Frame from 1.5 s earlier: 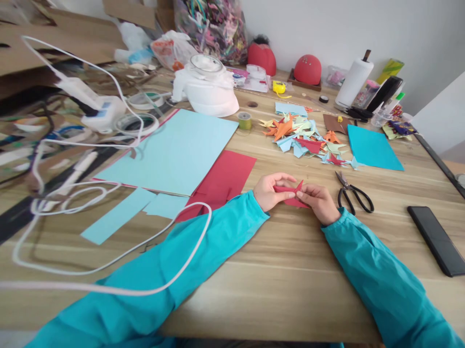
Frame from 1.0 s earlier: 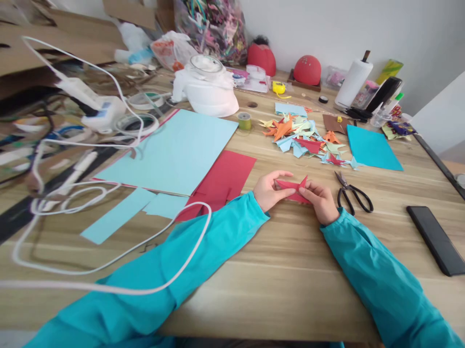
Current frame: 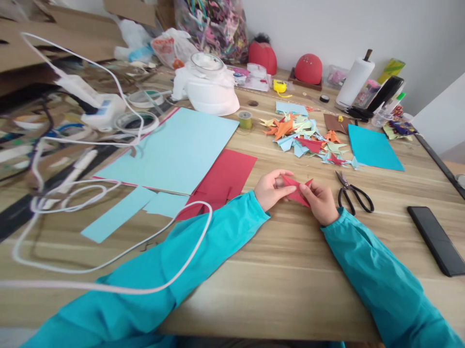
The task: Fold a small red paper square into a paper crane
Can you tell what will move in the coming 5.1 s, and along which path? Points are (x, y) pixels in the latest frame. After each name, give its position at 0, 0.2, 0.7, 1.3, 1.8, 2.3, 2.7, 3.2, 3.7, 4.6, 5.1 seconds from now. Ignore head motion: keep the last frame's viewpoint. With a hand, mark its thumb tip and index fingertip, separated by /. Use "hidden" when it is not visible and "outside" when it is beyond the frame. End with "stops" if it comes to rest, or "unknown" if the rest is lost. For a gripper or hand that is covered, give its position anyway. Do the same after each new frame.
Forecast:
partly folded red paper crane: (297, 189) (298, 187) (297, 186) (302, 181) (306, 186) (307, 189) (305, 192) (302, 192) stops
left hand: (300, 189)/(294, 176) (299, 187)/(290, 172) (295, 184)/(296, 179) (293, 194)/(301, 192) (295, 194)/(302, 193) (298, 190)/(298, 189) (299, 189)/(297, 188) (301, 187)/(294, 189) (300, 188)/(292, 185) stops
right hand: (300, 184)/(304, 197) (301, 183)/(303, 194) (296, 189)/(298, 191) (304, 183)/(303, 188) (303, 184)/(300, 183) (301, 188)/(299, 186) (302, 188)/(300, 191) (298, 190)/(298, 193) (297, 191)/(299, 194) (295, 193)/(296, 198) (294, 194)/(296, 198)

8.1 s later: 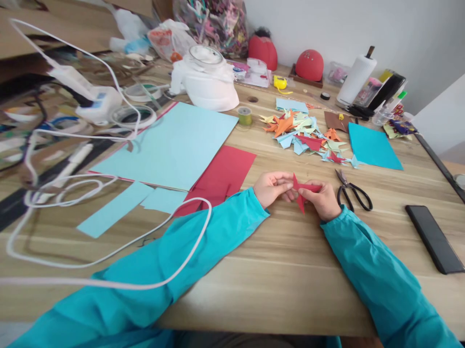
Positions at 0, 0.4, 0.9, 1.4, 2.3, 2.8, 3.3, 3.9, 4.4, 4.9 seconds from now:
left hand: (299, 188)/(296, 180) (300, 190)/(296, 180) (301, 194)/(294, 184) (301, 197)/(297, 186) (301, 197)/(299, 185) (301, 198)/(298, 186) (301, 198)/(299, 186) (298, 188)/(296, 181) (299, 184)/(293, 183) (300, 188)/(288, 183)
right hand: (297, 190)/(300, 194) (298, 189)/(298, 194) (295, 192)/(297, 198) (294, 197)/(294, 203) (300, 199)/(297, 204) (297, 200)/(295, 205) (298, 199)/(297, 205) (299, 189)/(299, 200) (295, 194)/(295, 201) (296, 189)/(296, 196)

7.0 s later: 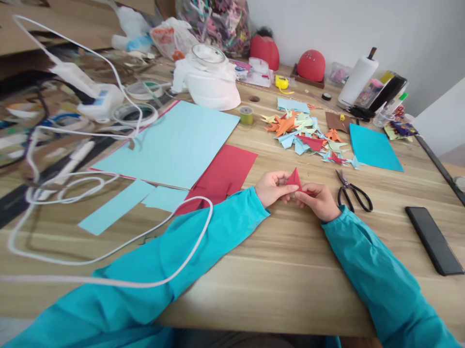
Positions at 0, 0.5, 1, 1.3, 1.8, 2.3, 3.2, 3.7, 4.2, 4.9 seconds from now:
left hand: (303, 188)/(297, 185) (303, 192)/(298, 187) (301, 184)/(297, 183) (295, 174)/(296, 175) (301, 189)/(302, 185) (297, 178)/(294, 179) (297, 185)/(295, 178) (297, 190)/(296, 180) (298, 186)/(299, 182) (297, 186)/(297, 179)
right hand: (294, 194)/(298, 201) (294, 198)/(297, 203) (299, 187)/(299, 194) (303, 183)/(302, 191) (298, 186)/(299, 187) (299, 187)/(299, 184) (300, 187)/(298, 177) (301, 186)/(298, 181) (299, 189)/(298, 180) (298, 190)/(298, 186)

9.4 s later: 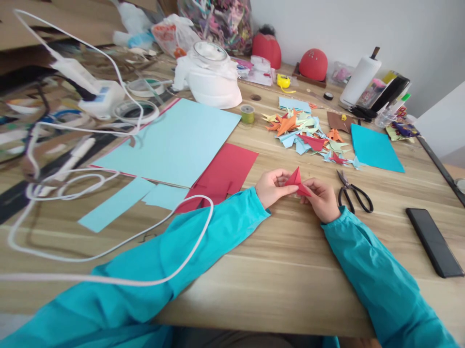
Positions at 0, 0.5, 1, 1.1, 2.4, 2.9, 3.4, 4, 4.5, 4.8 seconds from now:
left hand: (302, 188)/(297, 180) (301, 190)/(295, 181) (302, 194)/(296, 185) (302, 193)/(295, 185) (300, 187)/(296, 182) (302, 191)/(295, 188) (302, 187)/(296, 188) (302, 187)/(296, 187) (303, 190)/(296, 190) (301, 177)/(296, 188)
right hand: (300, 188)/(300, 190) (299, 188)/(299, 191) (297, 190)/(298, 192) (299, 187)/(299, 192) (294, 192)/(296, 198) (292, 196)/(294, 203) stops

